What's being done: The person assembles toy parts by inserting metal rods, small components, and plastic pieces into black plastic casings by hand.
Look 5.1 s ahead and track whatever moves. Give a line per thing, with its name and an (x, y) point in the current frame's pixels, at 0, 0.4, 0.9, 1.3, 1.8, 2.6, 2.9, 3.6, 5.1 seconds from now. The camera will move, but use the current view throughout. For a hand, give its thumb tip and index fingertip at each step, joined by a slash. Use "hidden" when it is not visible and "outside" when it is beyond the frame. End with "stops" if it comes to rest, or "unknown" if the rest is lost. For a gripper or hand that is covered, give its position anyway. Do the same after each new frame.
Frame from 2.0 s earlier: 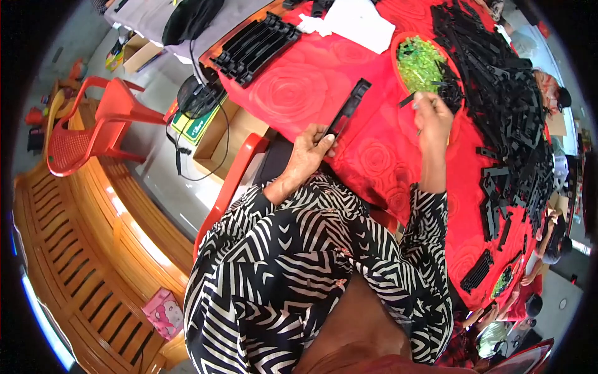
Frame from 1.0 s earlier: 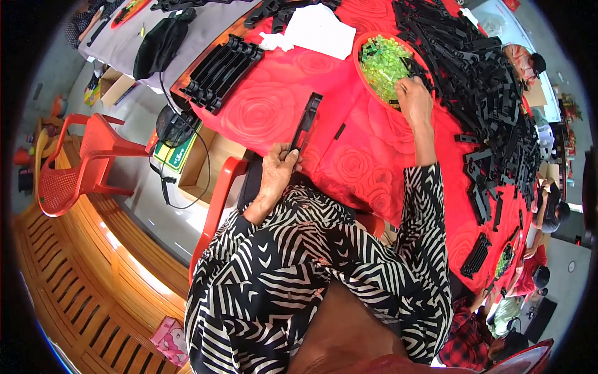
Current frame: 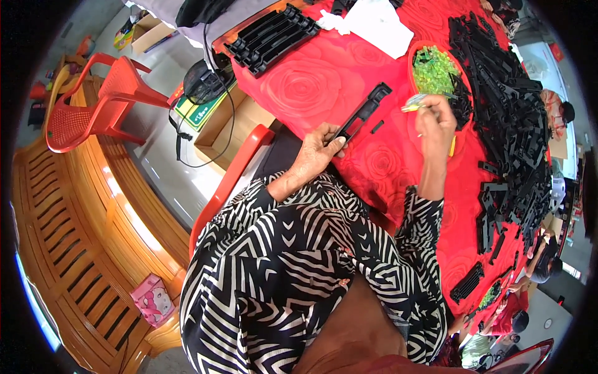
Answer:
long black plastic casing: (359, 117) (358, 120) (352, 130) (352, 132) (358, 127) (367, 113) (377, 117) (373, 126) (340, 119)
green bubble level vial: (410, 108) (359, 127) (351, 133) (352, 135) (356, 129) (364, 120) hidden hidden (340, 118)
thin metal rod: hidden (380, 134) (368, 131) hidden hidden (389, 147) hidden hidden (394, 150)
left hand: (343, 138)/(343, 133) (345, 142)/(345, 135) (347, 153)/(347, 136) (346, 155)/(348, 138) (347, 157)/(348, 138) (356, 146)/(357, 124) (361, 153)/(362, 130) (356, 163)/(359, 138) (338, 145)/(337, 127)
right hand: (420, 110)/(422, 106) (364, 126)/(369, 120) (357, 126)/(361, 121) (359, 133)/(364, 129) (361, 140)/(366, 138) (383, 130)/(392, 118) (370, 126)/(376, 122) (370, 127)/(375, 124) (440, 125)/(417, 116)

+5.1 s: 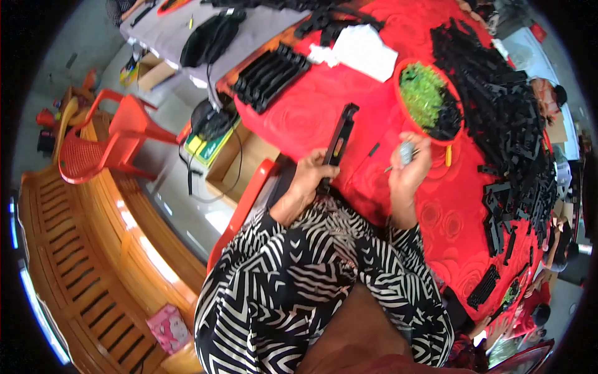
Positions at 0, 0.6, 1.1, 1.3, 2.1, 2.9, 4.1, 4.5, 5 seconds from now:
long black plastic casing: (337, 148) (322, 151) (325, 147) (324, 148) (324, 147) (322, 153) (319, 156) (324, 148) (321, 151)
green bubble level vial: (337, 147) (322, 155) hidden hidden hidden hidden hidden hidden hidden
thin metal rod: (389, 169) (332, 143) (329, 148) (328, 149) (328, 147) (324, 153) (321, 157) (326, 146) (321, 153)
left hand: (338, 171)/(335, 155) (324, 165)/(321, 165) (323, 160)/(309, 166) (323, 158)/(309, 165) (324, 154)/(313, 164) (325, 155)/(313, 165) (320, 163)/(316, 167) stops
right hand: (428, 139)/(406, 134) (353, 112)/(344, 105) (353, 119)/(342, 115) (349, 121)/(339, 117) (349, 116)/(339, 113) (339, 131)/(328, 127) (336, 136)/(325, 133) (350, 116)/(339, 112) (340, 130)/(329, 126)

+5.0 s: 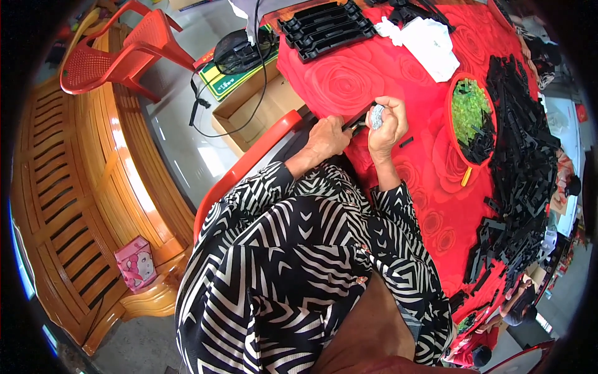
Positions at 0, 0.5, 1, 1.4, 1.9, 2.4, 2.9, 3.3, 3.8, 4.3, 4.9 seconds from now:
long black plastic casing: (355, 122) (354, 125) (372, 133) (382, 143) (379, 142) (380, 139) (387, 143) (387, 149) (379, 145) (392, 144) (403, 148)
green bubble level vial: hidden hidden (378, 135) (381, 146) (388, 130) (385, 125) (389, 127) (390, 135) (390, 139) (390, 142) (394, 149)
thin metal rod: (360, 124) (359, 123) (435, 140) hidden hidden hidden hidden hidden hidden hidden (445, 163)
left hand: (351, 130)/(342, 135) (351, 132)/(345, 135) (363, 145)/(377, 149) (373, 144)/(382, 163) (384, 146)/(392, 166) (384, 140)/(395, 165) (381, 136)/(396, 154) (380, 143)/(392, 153) (385, 136)/(379, 136) (385, 137)/(385, 143) (379, 159)/(390, 143)
right hand: (387, 110)/(377, 101) (384, 105)/(373, 99) (477, 123)/(465, 106) (426, 107)/(410, 91) (409, 101)/(397, 113) (402, 101)/(388, 114) (402, 104)/(383, 111) (396, 109)/(376, 113) (414, 111)/(412, 111) (429, 117)/(428, 115) (439, 137)/(453, 129)

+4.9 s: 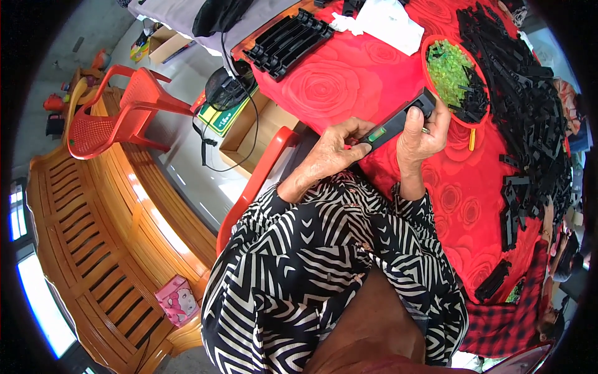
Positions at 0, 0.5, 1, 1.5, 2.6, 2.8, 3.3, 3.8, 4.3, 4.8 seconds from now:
long black plastic casing: (385, 130) (394, 141) (379, 131) (346, 112) (352, 117) (357, 118) (352, 115) (358, 118) (366, 118) (373, 123)
small black plastic strip: (398, 123) (398, 123) (398, 123) (398, 123) (398, 123) (398, 123) (396, 125) (399, 128) (389, 139) (383, 134)
green bubble level vial: (377, 135) (394, 149) (370, 128) (349, 111) (351, 120) (355, 122) (349, 119) (355, 124) (362, 125) (368, 129)
thin metal rod: (425, 130) (391, 124) hidden hidden (433, 153) stops
left hand: (367, 148)/(374, 130) (366, 128)/(378, 138) (369, 133)/(376, 136) (351, 124)/(345, 117) (347, 131)/(344, 119) (351, 133)/(353, 124) (344, 127)/(344, 129) (349, 132)/(348, 134) (355, 134)/(354, 133) (359, 139)/(359, 138)
right hand: (413, 106)/(428, 94) (440, 113)/(423, 93) (421, 102)/(407, 90) (378, 128)/(378, 123) (396, 126)/(406, 117) (396, 129)/(402, 118) (396, 131)/(403, 120) (403, 130)/(410, 129) (400, 136)/(408, 134) (401, 131)/(402, 124)

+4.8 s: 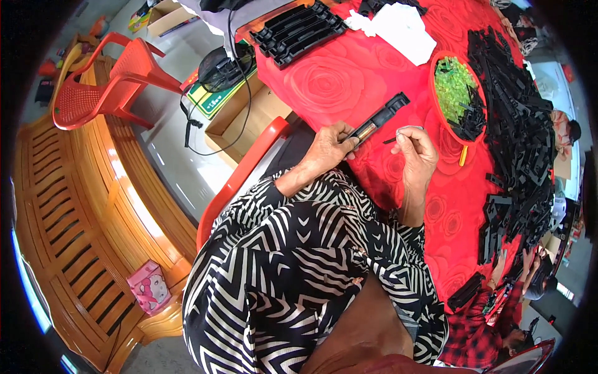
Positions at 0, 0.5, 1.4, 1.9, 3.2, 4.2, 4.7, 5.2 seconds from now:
long black plastic casing: (372, 125) (369, 126) (368, 124) (368, 123) (361, 125) (365, 117) stops
small black plastic strip: (391, 140) (362, 134) (365, 124) (358, 129) (354, 130) hidden hidden hidden
right hand: (401, 138)/(402, 131) (380, 129)/(380, 123) (384, 121)/(385, 117) (375, 125)/(375, 120) (371, 126)/(374, 124) (368, 120)/(373, 119) (369, 119)/(374, 119) (360, 125)/(365, 125)

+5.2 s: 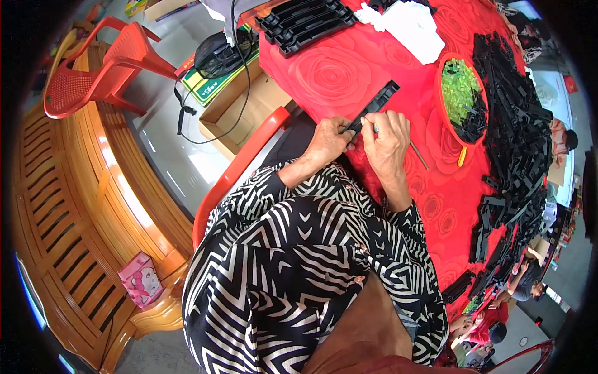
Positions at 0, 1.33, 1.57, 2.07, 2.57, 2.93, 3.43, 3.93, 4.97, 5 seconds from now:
long black plastic casing: (366, 114) (374, 111) (378, 111) (383, 111) (383, 114) (379, 116) (382, 124) stops
left hand: (353, 131)/(354, 130) (358, 126)/(357, 122) (361, 125)/(358, 121) (367, 125)/(363, 123) (369, 126)/(363, 127) (365, 128)/(359, 129) (366, 137)/(358, 132) (365, 135)/(363, 137) (366, 140)/(374, 135) (366, 140)/(374, 136)
right hand: (366, 120)/(372, 121) (365, 125)/(372, 129) (369, 125)/(376, 128) (374, 122)/(388, 126) (381, 121)/(391, 124) (383, 119)/(396, 111) (381, 122)/(391, 118) (389, 126)/(404, 119) (391, 123)/(395, 121) (391, 123)/(395, 121)

